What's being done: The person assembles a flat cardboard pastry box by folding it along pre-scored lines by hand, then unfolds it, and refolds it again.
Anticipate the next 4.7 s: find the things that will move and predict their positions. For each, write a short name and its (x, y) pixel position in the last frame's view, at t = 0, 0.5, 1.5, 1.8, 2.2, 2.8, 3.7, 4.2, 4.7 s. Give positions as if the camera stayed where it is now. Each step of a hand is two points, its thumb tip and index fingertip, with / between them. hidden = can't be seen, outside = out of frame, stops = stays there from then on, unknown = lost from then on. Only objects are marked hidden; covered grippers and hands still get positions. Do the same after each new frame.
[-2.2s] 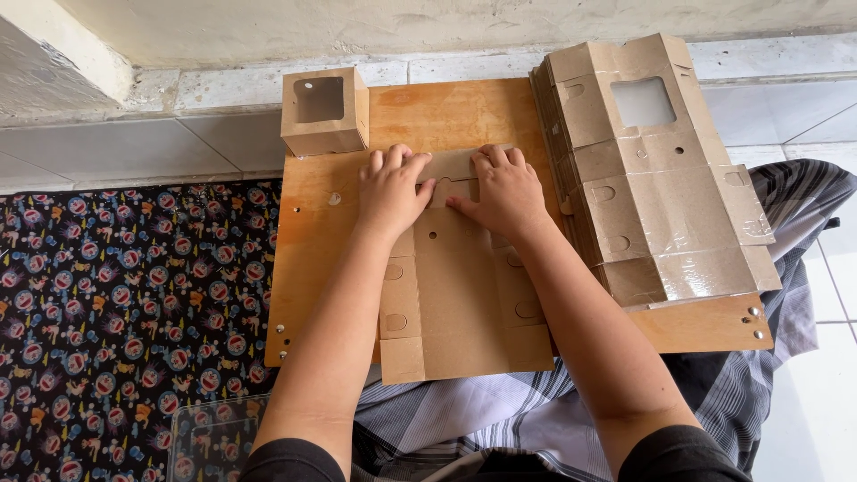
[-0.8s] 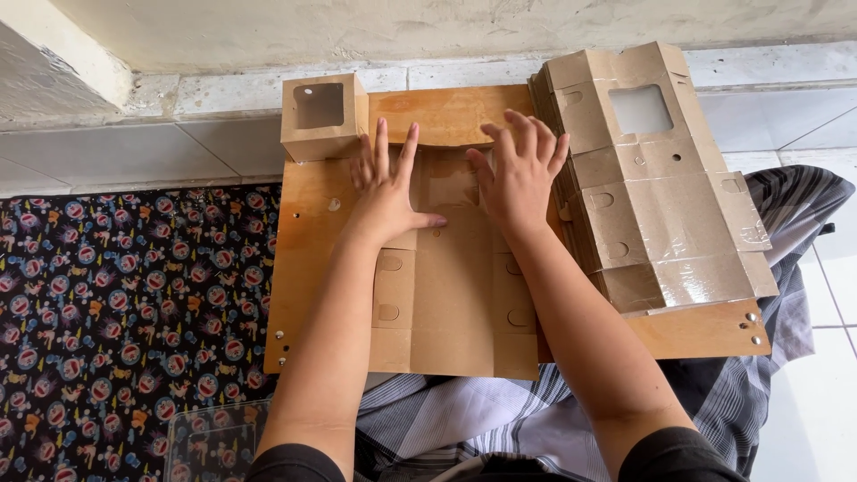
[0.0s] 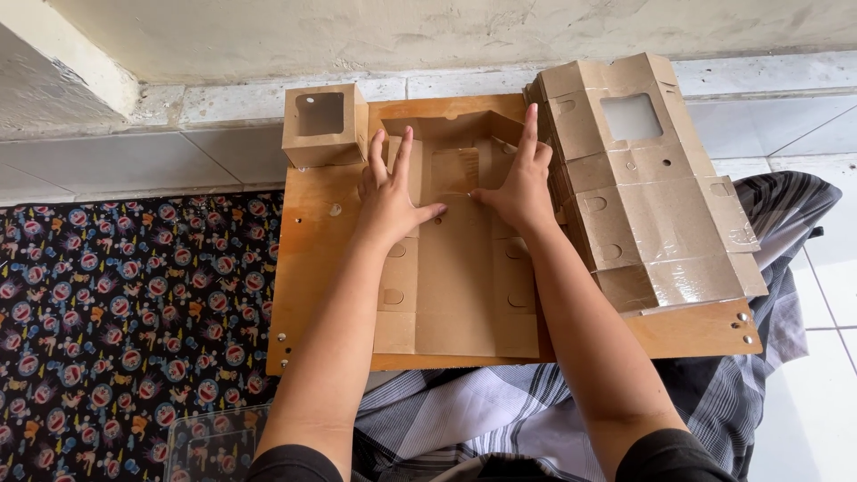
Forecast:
unfolded brown cardboard pastry box with window: (457, 236) (458, 234) (458, 242) (457, 238) (461, 236) (463, 238) (466, 228) (473, 223) (474, 221)
left hand: (444, 209)/(409, 126) (417, 193)/(402, 140) (434, 313)/(411, 240) (420, 391)/(418, 312) (418, 373)/(416, 313) (428, 364)/(416, 301) (399, 313)/(408, 296) (415, 314)/(431, 306) (453, 320)/(452, 318)
right hand: (477, 198)/(537, 110) (475, 199)/(535, 120) (477, 248)/(459, 219) (504, 333)/(499, 265) (538, 361)/(509, 302) (530, 350)/(515, 313) (521, 319)/(534, 274) (522, 323)/(526, 282) (516, 323)/(509, 283)

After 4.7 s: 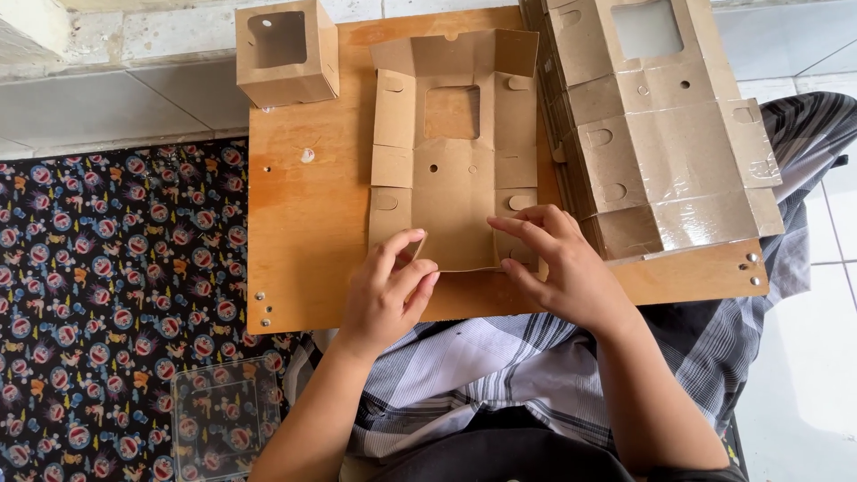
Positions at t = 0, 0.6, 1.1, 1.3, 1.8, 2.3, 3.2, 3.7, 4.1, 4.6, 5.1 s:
left hand: (434, 269)/(434, 267) (466, 279)/(467, 258) (466, 265)/(506, 267) (465, 264)/(502, 265) (474, 268)/(499, 260) (476, 267)/(502, 261) (474, 269)/(502, 266) (467, 264)/(494, 257) (473, 265)/(493, 262) (471, 262)/(498, 258) (467, 264)/(495, 249)
right hand: (502, 269)/(494, 227) (494, 269)/(490, 223) (503, 252)/(512, 197) (509, 248)/(526, 187) (504, 245)/(534, 181) (502, 245)/(532, 180) (510, 245)/(530, 179) (505, 247)/(517, 196) (505, 252)/(527, 181) (504, 255)/(527, 177) (509, 244)/(522, 184)

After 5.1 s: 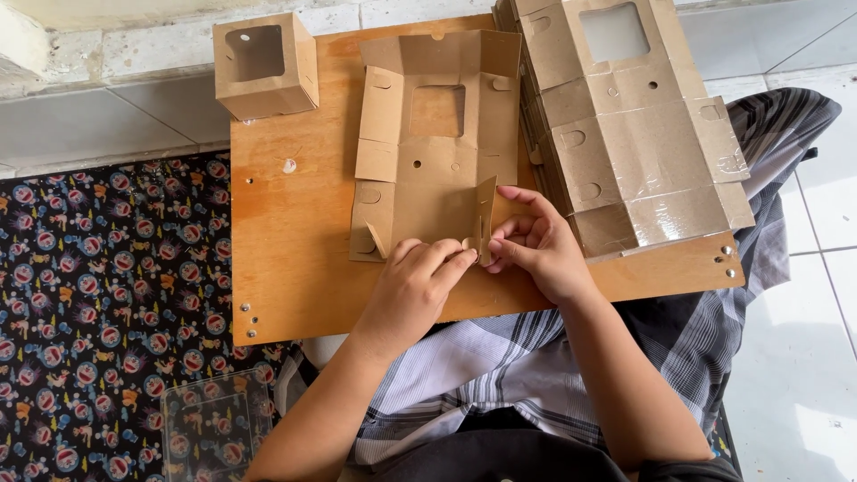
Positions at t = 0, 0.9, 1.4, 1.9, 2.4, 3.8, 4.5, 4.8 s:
unfolded brown cardboard pastry box with window: (435, 157) (437, 158) (434, 157) (429, 153) (435, 141) (447, 139) stops
left hand: (453, 266)/(478, 250) (466, 267)/(480, 250) (459, 262)/(481, 247) (460, 261)/(482, 245) (400, 254)/(422, 230) (415, 249)/(412, 238) (418, 245)/(410, 228) (419, 245)/(408, 228)
right hand: (494, 244)/(504, 185) (483, 245)/(496, 201) (500, 242)/(470, 238) (486, 242)/(471, 243) (512, 235)/(499, 230) (438, 242)/(438, 241) (457, 242)/(448, 228) (453, 242)/(442, 227)

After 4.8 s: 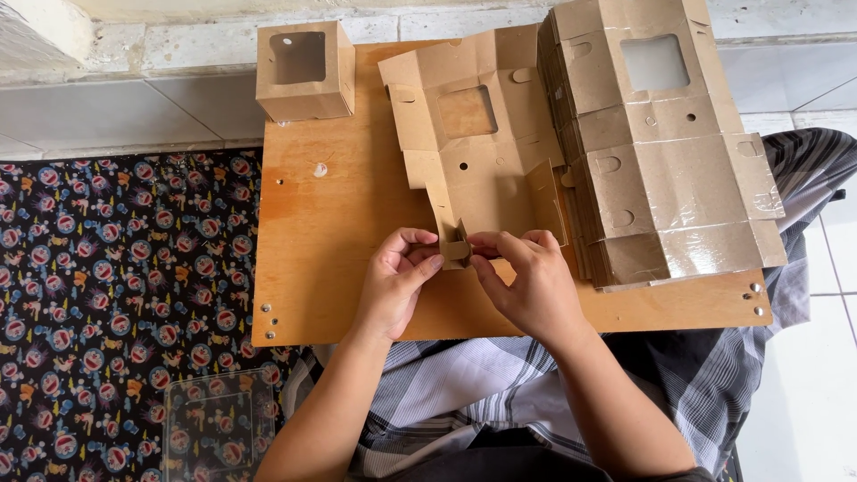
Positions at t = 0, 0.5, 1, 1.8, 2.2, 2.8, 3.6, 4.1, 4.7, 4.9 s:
left hand: (445, 258)/(435, 240) (445, 257)/(435, 242) (447, 257)/(437, 243) (451, 263)/(437, 252) (450, 259)/(435, 248) (452, 260)/(441, 252) (457, 259)/(454, 250) stops
right hand: (481, 258)/(472, 242) (481, 259)/(474, 236) (478, 261)/(470, 241) (476, 264)/(470, 246) (475, 266)/(471, 242) (471, 270)/(467, 245) (465, 280)/(459, 217) (487, 264)/(461, 219) (476, 270)/(451, 210) (475, 271)/(450, 209)

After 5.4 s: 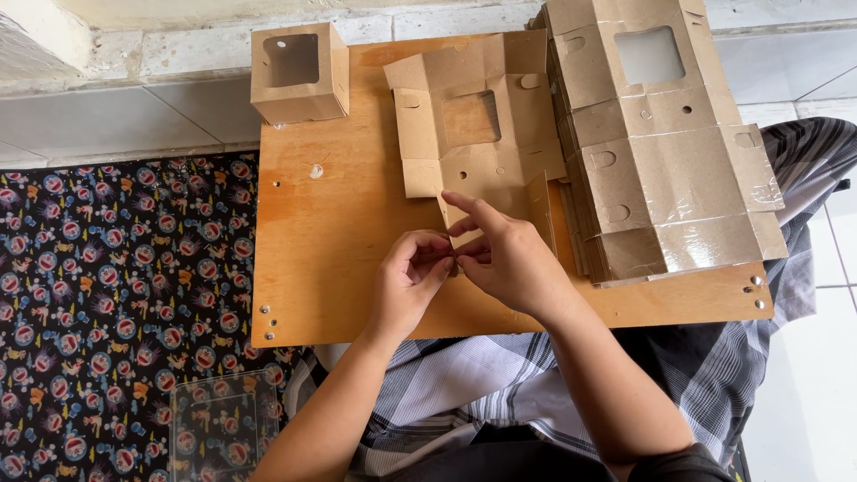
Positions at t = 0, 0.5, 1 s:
left hand: (455, 260)/(449, 246) (447, 257)/(440, 241) (420, 261)/(433, 241)
right hand: (469, 264)/(450, 194) (449, 293)/(421, 205) (487, 214)/(472, 183)

